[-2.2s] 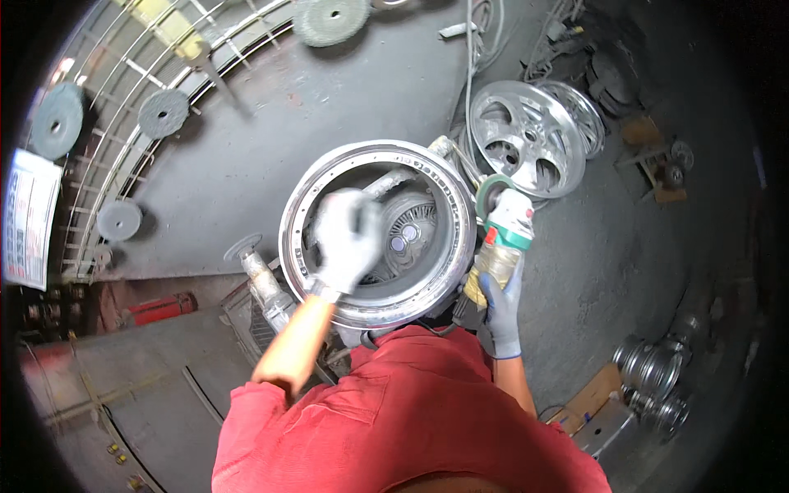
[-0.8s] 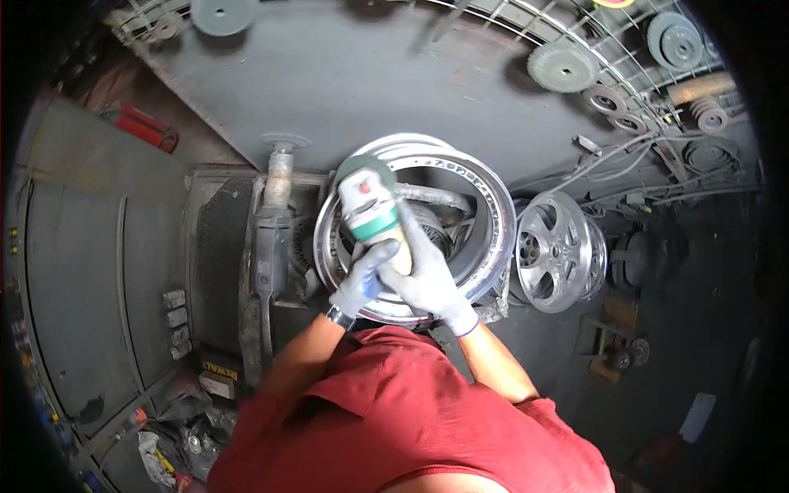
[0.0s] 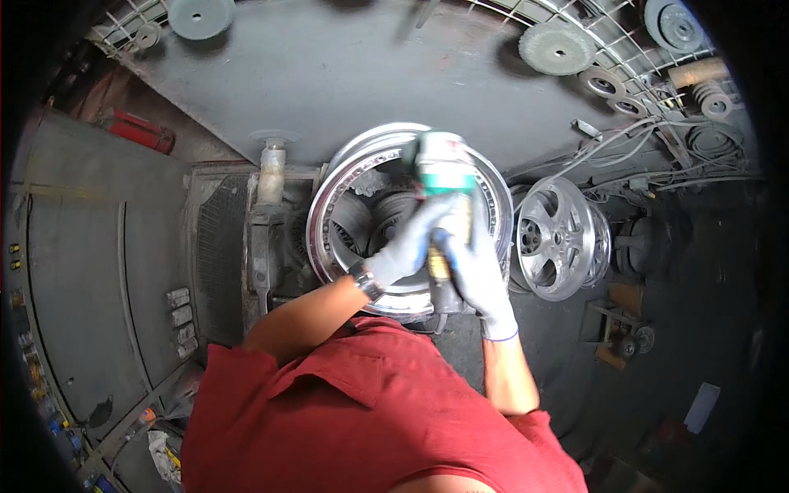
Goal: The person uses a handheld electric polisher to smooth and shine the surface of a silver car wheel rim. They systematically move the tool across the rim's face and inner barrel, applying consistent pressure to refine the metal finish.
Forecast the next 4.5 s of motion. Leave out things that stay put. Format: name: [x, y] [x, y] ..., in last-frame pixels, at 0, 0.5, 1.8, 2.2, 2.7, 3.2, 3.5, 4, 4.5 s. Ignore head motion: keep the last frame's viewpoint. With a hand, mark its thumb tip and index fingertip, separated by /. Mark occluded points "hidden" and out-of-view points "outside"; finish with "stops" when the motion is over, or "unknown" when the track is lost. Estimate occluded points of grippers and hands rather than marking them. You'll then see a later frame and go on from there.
green and white electric polisher: [446, 203] [428, 193] [489, 190] [512, 265] [390, 206] [486, 244] [399, 201] [478, 252] [463, 227]
left hand: [446, 200]/[459, 198] [420, 182]/[441, 179] [472, 145]/[490, 161] [540, 250]/[528, 262] [392, 211]/[411, 209] [498, 244]/[496, 249] [410, 221]/[415, 205] [478, 264]/[484, 258] [465, 251]/[475, 239]
right hand: [441, 238]/[466, 189] [429, 230]/[459, 176] [509, 208]/[497, 165] [531, 277]/[516, 252] [401, 256]/[424, 197] [467, 255]/[483, 239] [405, 245]/[438, 199] [449, 263]/[476, 254] [438, 254]/[476, 236]

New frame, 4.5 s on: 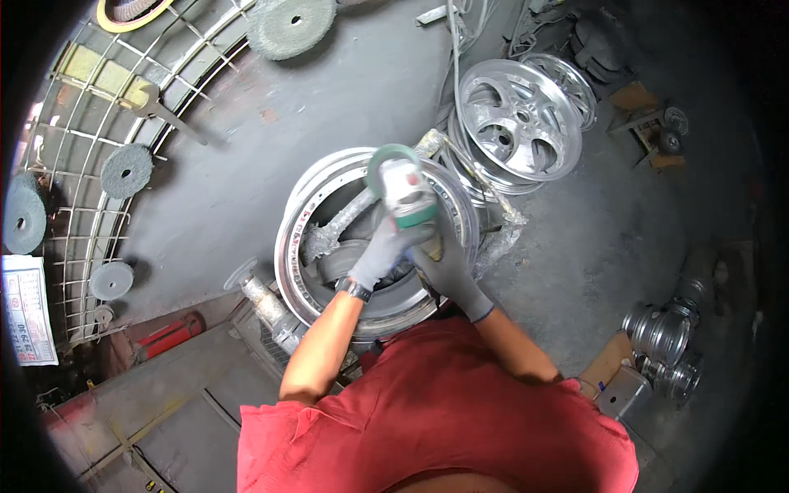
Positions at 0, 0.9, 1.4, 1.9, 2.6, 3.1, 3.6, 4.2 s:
green and white electric polisher: [413, 212] [542, 221] [399, 248] [330, 289] [395, 212] [344, 241] [434, 207] [299, 281]
left hand: [430, 232]/[433, 210] [296, 231]/[281, 234] [333, 316]/[326, 318] [341, 293]/[346, 263] [402, 212]/[411, 195] [339, 242]/[354, 215] [444, 181]/[455, 182] [259, 275]/[263, 238]
right hand: [413, 252]/[432, 207] [543, 247]/[530, 214] [408, 284]/[395, 227] [358, 311]/[327, 253] [405, 243]/[402, 197] [355, 277]/[342, 202] [438, 212]/[429, 187] [300, 293]/[284, 237]

